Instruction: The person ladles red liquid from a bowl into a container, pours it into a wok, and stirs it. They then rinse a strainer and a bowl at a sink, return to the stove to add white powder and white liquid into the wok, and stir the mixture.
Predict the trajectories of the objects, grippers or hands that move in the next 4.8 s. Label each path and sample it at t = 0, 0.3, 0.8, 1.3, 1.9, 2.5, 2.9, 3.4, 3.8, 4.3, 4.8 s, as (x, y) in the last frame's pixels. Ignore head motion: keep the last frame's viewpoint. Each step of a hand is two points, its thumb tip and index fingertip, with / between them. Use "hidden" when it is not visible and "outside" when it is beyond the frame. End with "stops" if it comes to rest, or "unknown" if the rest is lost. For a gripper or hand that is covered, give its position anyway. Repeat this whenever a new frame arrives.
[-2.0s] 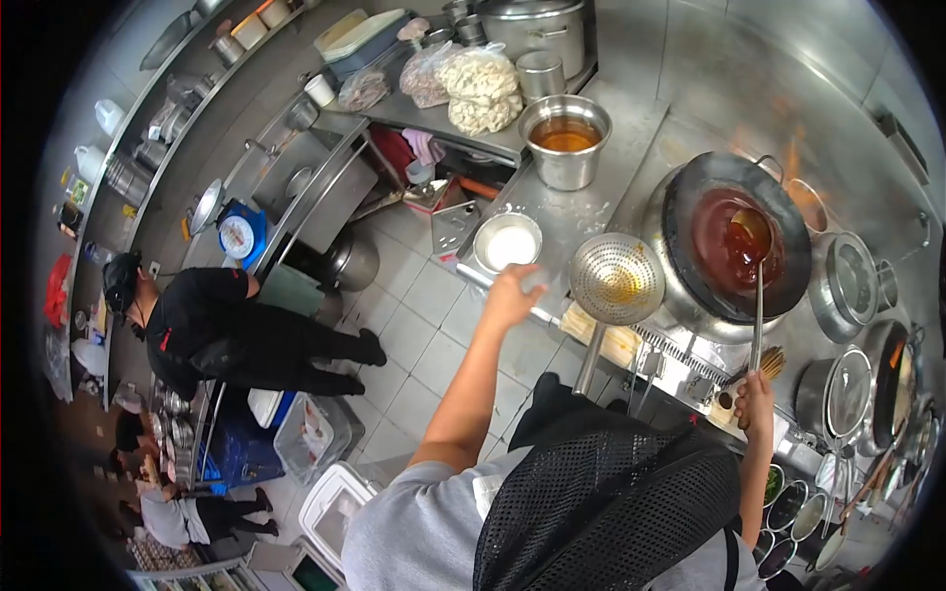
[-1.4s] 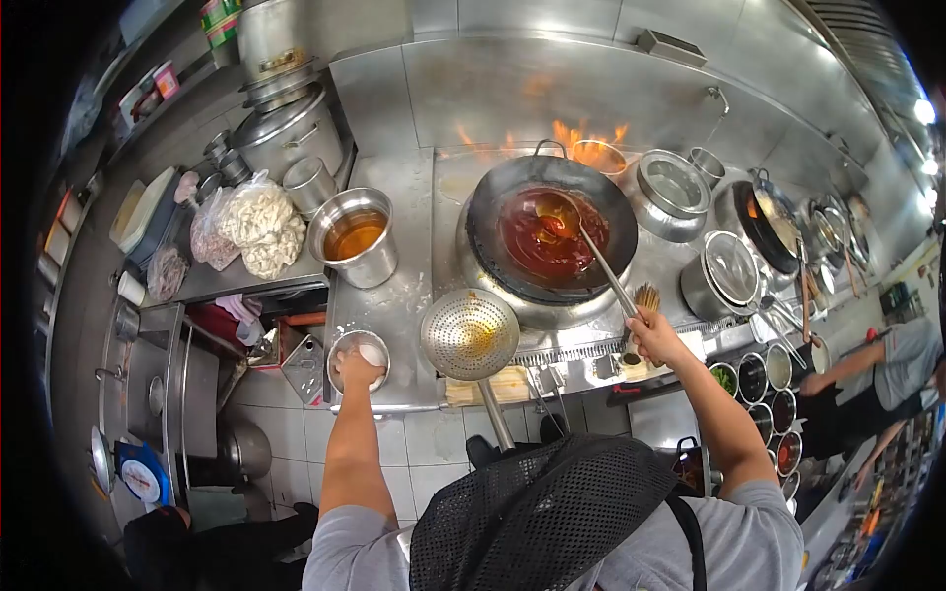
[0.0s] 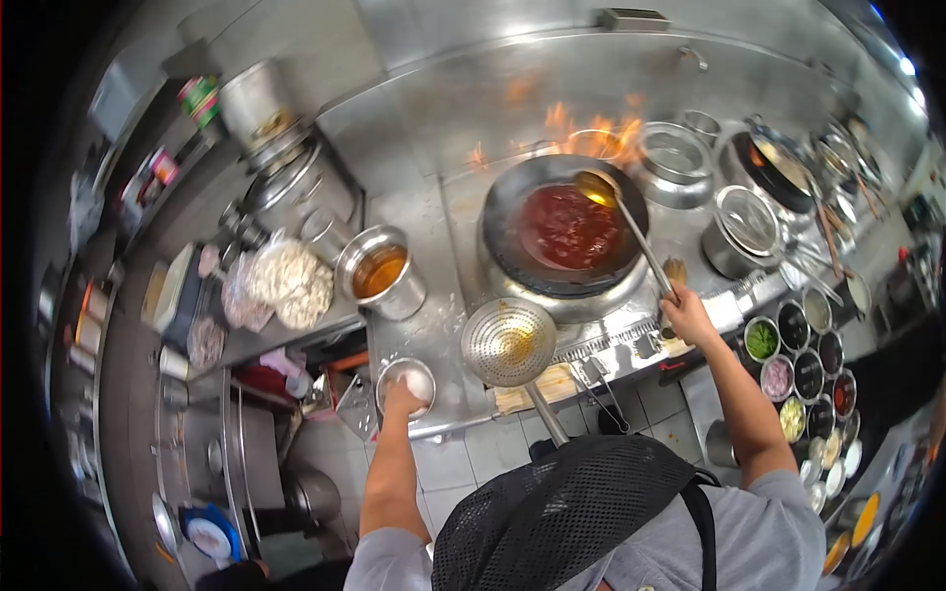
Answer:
long metal ladle with wooden handle: (636, 230) (607, 247) (613, 255) (613, 255) (613, 255) (613, 255) (613, 255) (613, 255) (613, 255) (613, 255) hidden
small steel bowl of white starch slurry: (406, 387) (406, 387) (406, 387) (406, 387) (406, 387) (406, 387) (406, 387) (406, 387) (406, 387) (407, 383) (314, 384)
left hand: (424, 398)/(399, 369) (427, 398)/(401, 370) (422, 392)/(407, 379) (417, 385)/(408, 373) (431, 395)/(409, 366) (417, 382)/(418, 367) (426, 391)/(405, 362) (410, 376)/(406, 365) (406, 373)/(403, 365) (372, 400)/(373, 391) (252, 395)/(254, 391)
right hand: (664, 302)/(664, 281) (646, 315)/(648, 290) (687, 345)/(686, 328) (608, 417)/(605, 408) (650, 410)/(650, 403) (653, 444)/(654, 440) (661, 442)/(662, 441) (644, 422)/(642, 420) (510, 373)/(503, 369) (431, 390)/(432, 395) (334, 387)/(336, 390)

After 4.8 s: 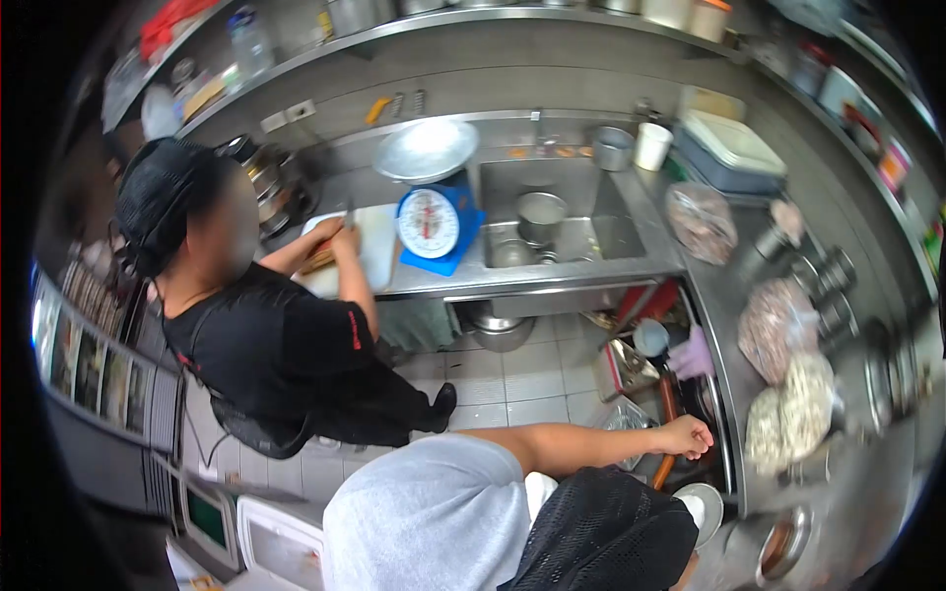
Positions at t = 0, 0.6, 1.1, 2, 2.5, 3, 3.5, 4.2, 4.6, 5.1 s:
small steel bowl of white starch slurry: (699, 513) (669, 274) (634, 202) (541, 160) (543, 168) (545, 157) (616, 174) (686, 470) outside outside
left hand: (706, 442)/(708, 439) (567, 189)/(568, 188) (567, 154)/(566, 147) (518, 196)/(517, 198) (521, 211)/(520, 212) (518, 187)/(519, 188) (565, 150)/(568, 153) (619, 234)/(618, 236) (624, 279)/(626, 276) (581, 333)/(584, 333)
right hand: (692, 538)/(686, 535) (685, 298)/(679, 298) (651, 215)/(647, 220) (558, 164)/(554, 172) (559, 171)/(556, 179) (562, 161)/(559, 168) (635, 185)/(629, 190) (656, 492)/(653, 494) outside outside

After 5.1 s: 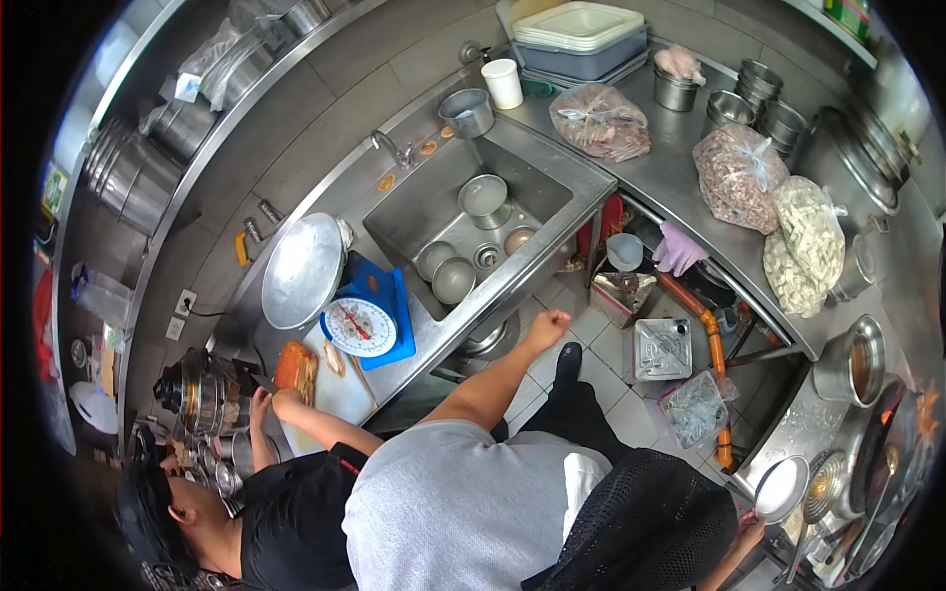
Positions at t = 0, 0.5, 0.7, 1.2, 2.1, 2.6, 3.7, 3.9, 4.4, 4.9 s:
small steel bowl of white starch slurry: (780, 489) (798, 461) (799, 458) (798, 454) (818, 461) (808, 452) stops
left hand: (565, 316)/(567, 313) (531, 333)/(533, 330) (560, 320)/(563, 318) (615, 335)/(616, 332) (808, 463)/(820, 448) (800, 468)/(821, 453) (807, 454)/(814, 448) (806, 453)/(814, 446) (817, 453)/(821, 446) (803, 463)/(811, 434)
right hand: (764, 509)/(756, 506) (786, 476)/(778, 471) (782, 474)/(775, 474) (791, 481)/(785, 477) (774, 530)/(769, 522) outside (872, 527)/(871, 527) (872, 521)/(869, 523) unknown

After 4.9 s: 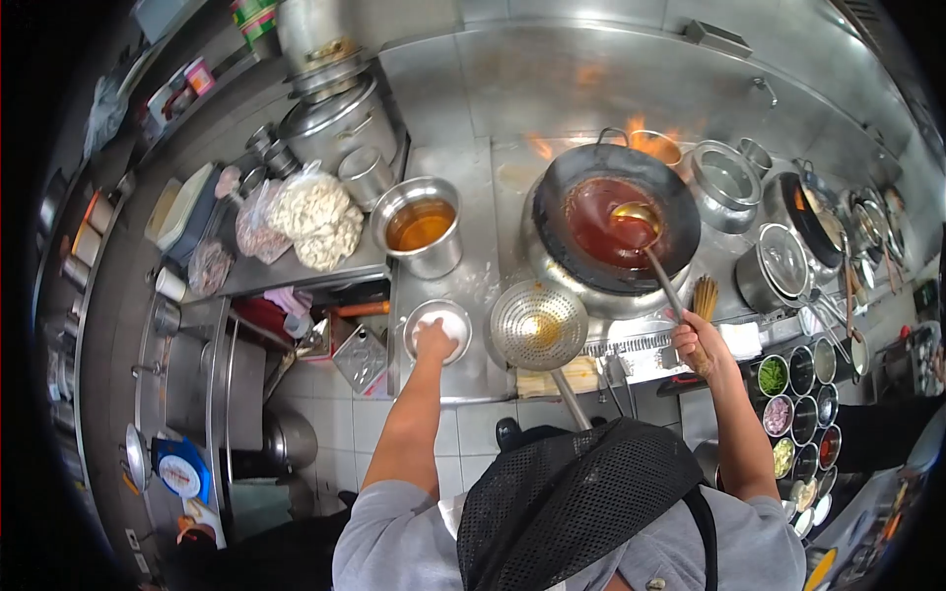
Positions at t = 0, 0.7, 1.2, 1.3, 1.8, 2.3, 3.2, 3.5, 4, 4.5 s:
long metal ladle with wooden handle: (661, 273) (655, 272) (691, 236) (682, 252) (684, 286) (680, 282) (679, 292) (675, 269) (677, 279) (677, 279)
left hand: (456, 340)/(437, 315) (446, 331)/(443, 319) (445, 353)/(440, 321) (446, 352)/(440, 318) (448, 340)/(449, 319) (458, 332)/(440, 316) (442, 321)/(443, 311) (436, 344)/(438, 316) (437, 322)/(438, 312) (448, 329)/(439, 311)
right hand: (683, 308)/(672, 309) (672, 311)/(667, 311) (698, 336)/(703, 304) (694, 353)/(697, 326) (690, 375)/(694, 352) (694, 374)/(698, 348) (689, 358)/(693, 339) (684, 357)/(687, 336) (685, 362)/(684, 346) (685, 366)/(683, 351)

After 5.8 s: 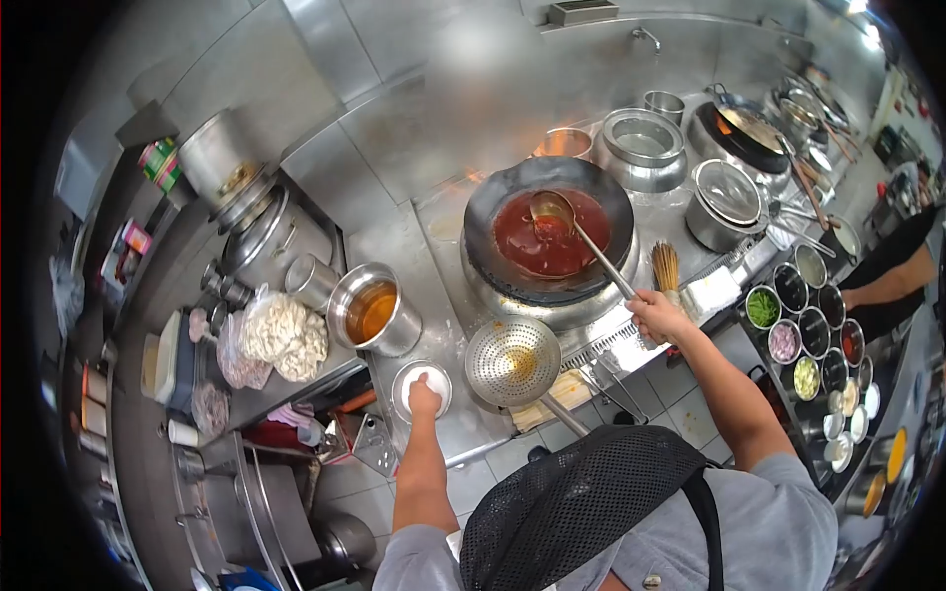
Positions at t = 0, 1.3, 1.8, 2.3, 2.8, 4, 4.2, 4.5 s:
long metal ladle with wooden handle: (599, 254) (604, 256) (584, 260) (603, 273) (612, 223) (632, 271) (630, 248) (630, 248)
left hand: (434, 392)/(424, 371) (429, 400)/(429, 395) (435, 390)/(427, 375) (428, 383)/(422, 380) (365, 345)/(362, 344) (461, 386)/(457, 392) (479, 372)/(464, 359) (521, 364)/(504, 346)
right hand: (628, 304)/(628, 303) (632, 299)/(635, 302) (622, 286)/(614, 293) (636, 294)/(627, 297) (650, 293)/(650, 285) (677, 314)/(666, 328) (690, 390)/(689, 386) (696, 326)/(694, 316)

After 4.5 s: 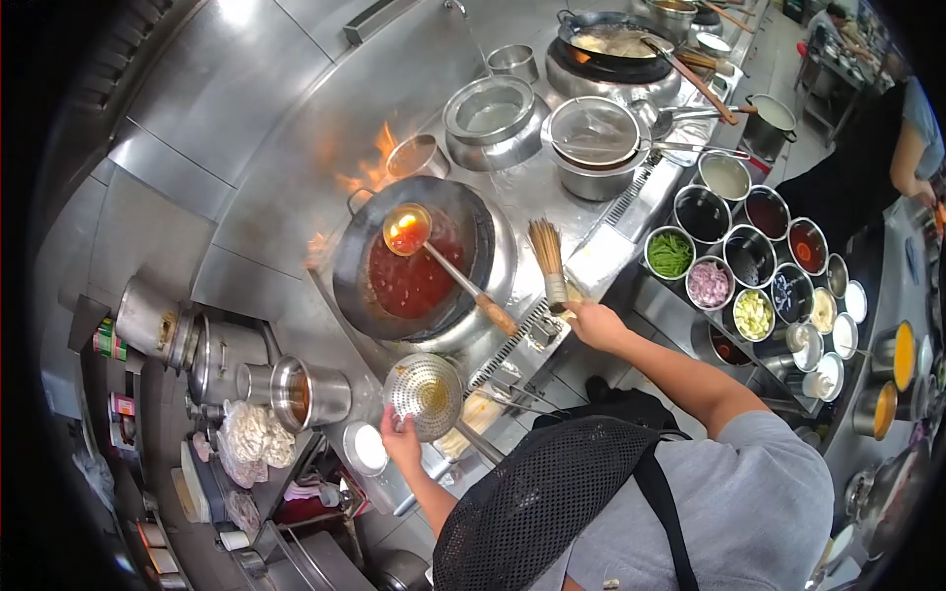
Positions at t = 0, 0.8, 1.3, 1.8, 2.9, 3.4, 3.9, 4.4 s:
long metal ladle with wooden handle: (451, 270) (443, 284) (451, 294) (458, 289) (452, 283) stops
left hand: (408, 413)/(388, 402) (401, 475)/(393, 469) (408, 449)/(398, 444) (428, 442)/(417, 435) (575, 576)/(571, 575) (498, 528)/(501, 527) (525, 141)/(523, 156) (492, 124)/(489, 118)
right hand: (571, 318)/(570, 305) (496, 321)/(494, 314) (517, 299)/(517, 306) (532, 303)/(527, 319) (514, 393)/(509, 392) (606, 387)/(601, 385) (661, 195)/(638, 216) (722, 180)/(708, 185)

